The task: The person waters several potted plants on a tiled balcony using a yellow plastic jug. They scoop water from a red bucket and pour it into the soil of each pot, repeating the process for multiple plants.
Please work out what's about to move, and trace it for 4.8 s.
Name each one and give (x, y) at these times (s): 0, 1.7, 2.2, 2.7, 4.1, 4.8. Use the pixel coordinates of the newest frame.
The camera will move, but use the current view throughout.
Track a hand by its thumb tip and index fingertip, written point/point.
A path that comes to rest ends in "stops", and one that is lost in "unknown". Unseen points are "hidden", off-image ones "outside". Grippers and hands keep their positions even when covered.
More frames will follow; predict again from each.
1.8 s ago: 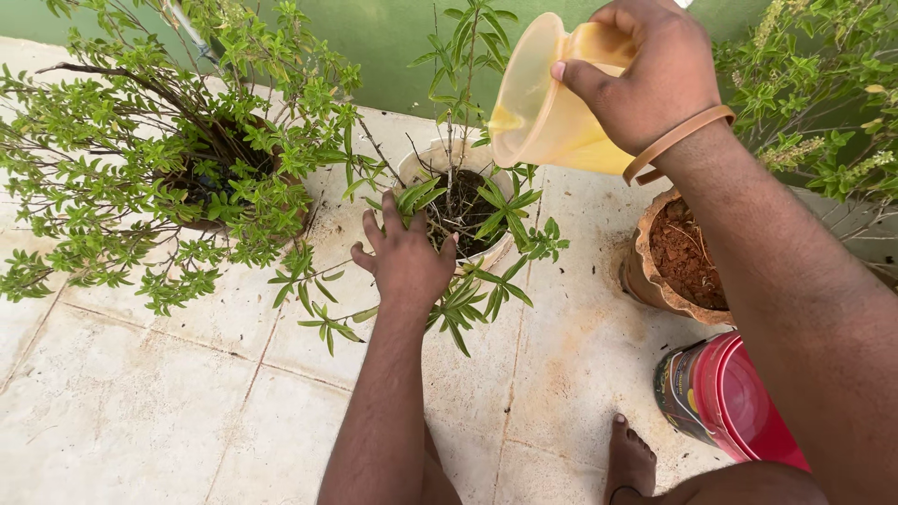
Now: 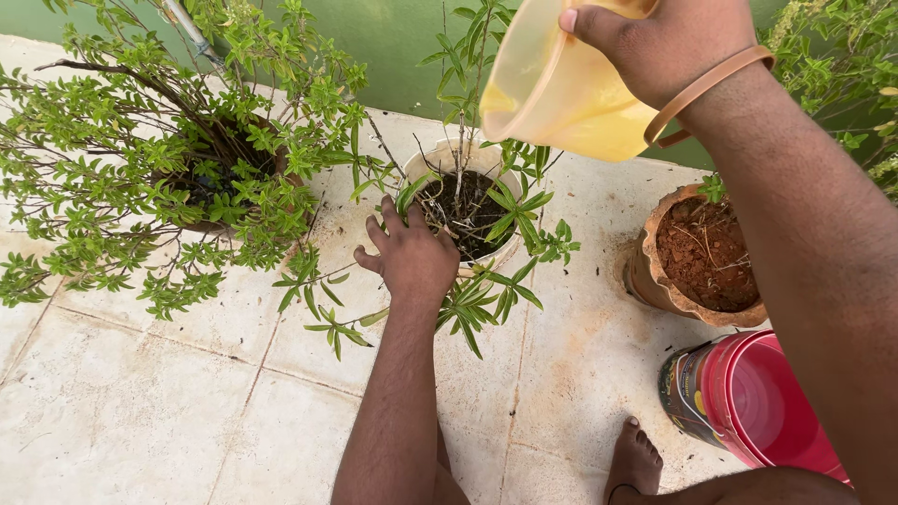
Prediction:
yellow plastic jug: (564, 84) hidden hidden (522, 73) (503, 71) (571, 96)
left hand: (439, 240)/(408, 209) (431, 238)/(406, 209) (434, 239)/(407, 208) (431, 240)/(405, 209) (421, 242)/(397, 214) (424, 239)/(396, 212)

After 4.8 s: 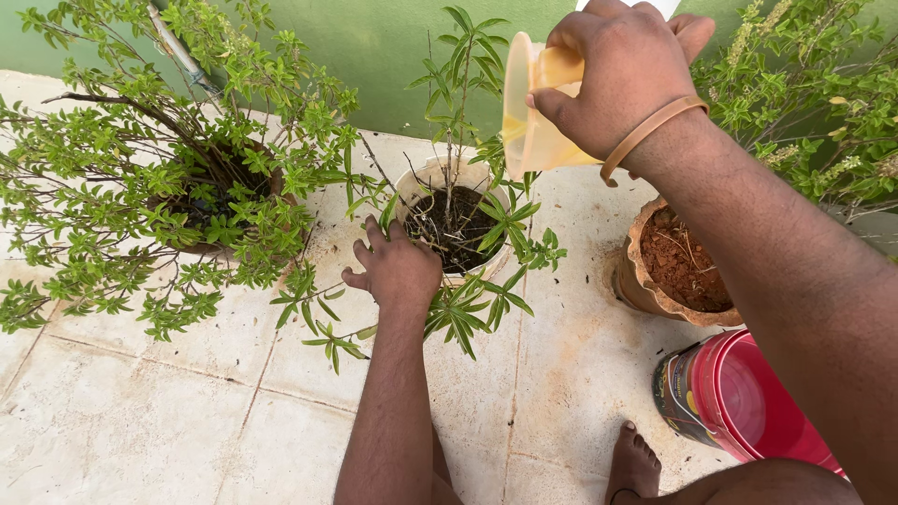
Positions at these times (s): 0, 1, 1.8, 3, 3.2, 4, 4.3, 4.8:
yellow plastic jug: (550, 112) (572, 100) (471, 71) (716, 186) (693, 246) (753, 428) (744, 417) (716, 405)
right hand: (541, 101)/(565, 51) (573, 92)/(601, 49) (474, 96)/(482, 56) (773, 220)/(795, 207) (745, 252)/(758, 242) (750, 373)/(774, 385) (749, 381)/(769, 394) (726, 395)/(742, 400)

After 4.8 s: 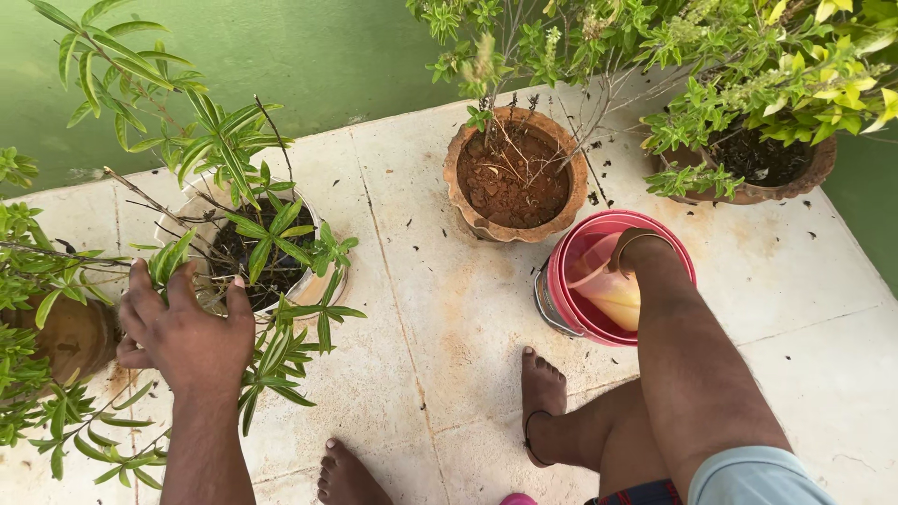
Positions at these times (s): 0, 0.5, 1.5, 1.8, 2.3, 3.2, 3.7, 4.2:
yellow plastic jug: (608, 283) (606, 281) (594, 229) (563, 208) (557, 166) (556, 151) (558, 156) (552, 160)
right hand: (612, 272)/(627, 269) (621, 282)/(633, 272) (632, 238)/(650, 232) (578, 187)/(595, 184) (561, 168)/(590, 144) (561, 167)/(588, 139) (560, 173)/(585, 143) (551, 175)/(576, 146)

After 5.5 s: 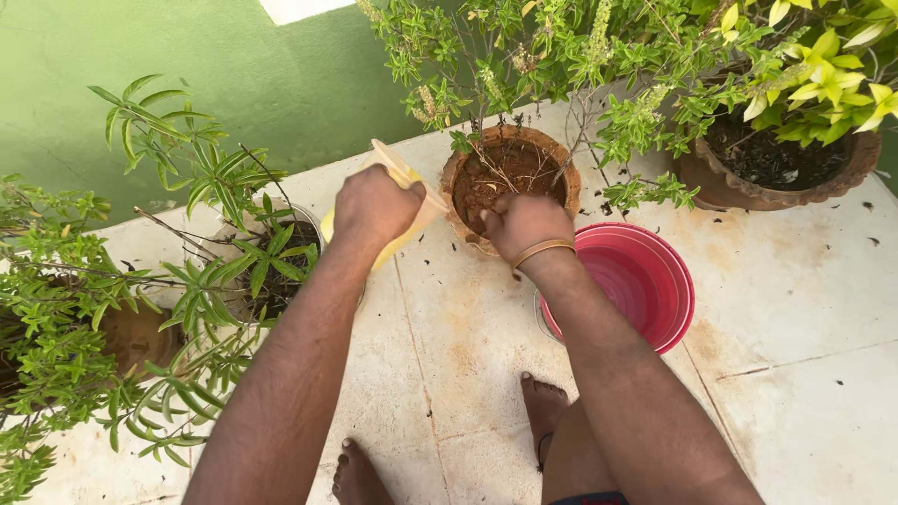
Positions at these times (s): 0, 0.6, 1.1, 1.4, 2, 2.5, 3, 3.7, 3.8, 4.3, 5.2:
yellow plastic jug: (397, 208) (411, 162) (415, 159) (438, 140) (446, 120) (443, 101) (422, 83) (406, 80) (398, 96) (388, 204) (513, 232)
left hand: (421, 187)/(389, 191) (418, 118)/(367, 104) (440, 125)/(396, 113) (472, 108)/(428, 85) (492, 93)/(447, 65) (503, 90)/(461, 49) (507, 104)/(486, 52) (485, 123)/(470, 78) (473, 127)/(448, 87) (367, 187)/(359, 209) (514, 278)/(513, 270)
right hand: (485, 219)/(494, 223) (605, 174)/(608, 182) (615, 179)/(650, 163) (616, 176)/(651, 165) (616, 172)/(650, 160) (608, 169)/(639, 158) (607, 170)/(638, 157) (600, 167)/(634, 160) (593, 173)/(631, 166) (537, 203)/(552, 231) (531, 222)/(557, 234)

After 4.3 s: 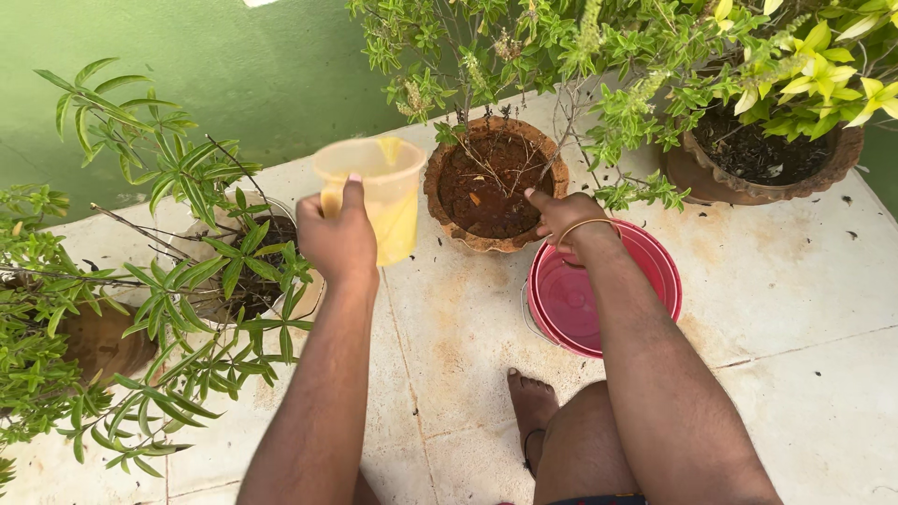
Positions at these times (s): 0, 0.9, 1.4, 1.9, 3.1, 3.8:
yellow plastic jug: (375, 196) (505, 223) (578, 264) (597, 298) (605, 288) (406, 232)
left hand: (352, 178)/(345, 202) (507, 271)/(505, 263) (469, 282)/(465, 279) (573, 316)/(546, 282) (505, 298)/(495, 275) (184, 334)/(149, 322)
right hand: (529, 193)/(544, 222) (523, 213)/(549, 225) (562, 227)/(598, 246) (578, 269)/(582, 271) (604, 258)/(624, 259) (433, 230)/(446, 213)

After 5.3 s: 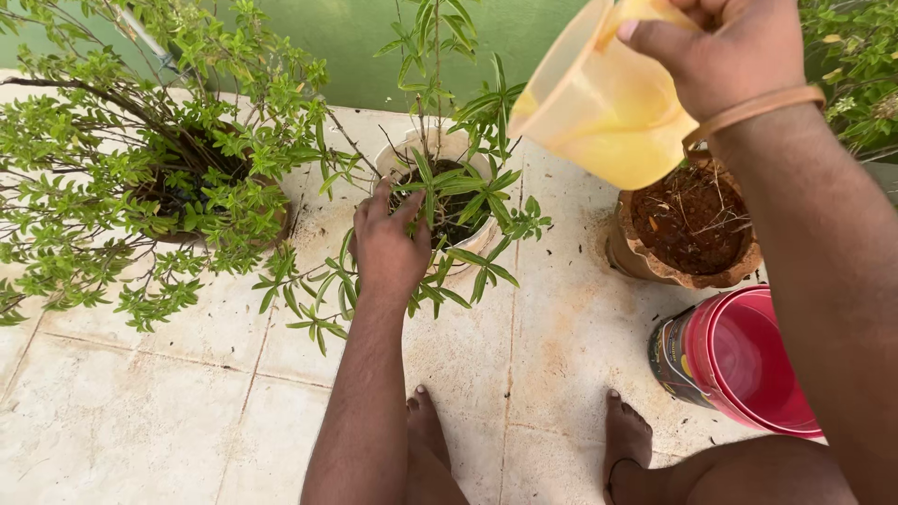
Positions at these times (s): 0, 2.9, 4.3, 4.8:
yellow plastic jug: (606, 98) hidden (522, 58) (561, 68)
left hand: (422, 225)/(419, 195) (400, 236)/(379, 219) (402, 245)/(383, 226) (407, 244)/(385, 224)

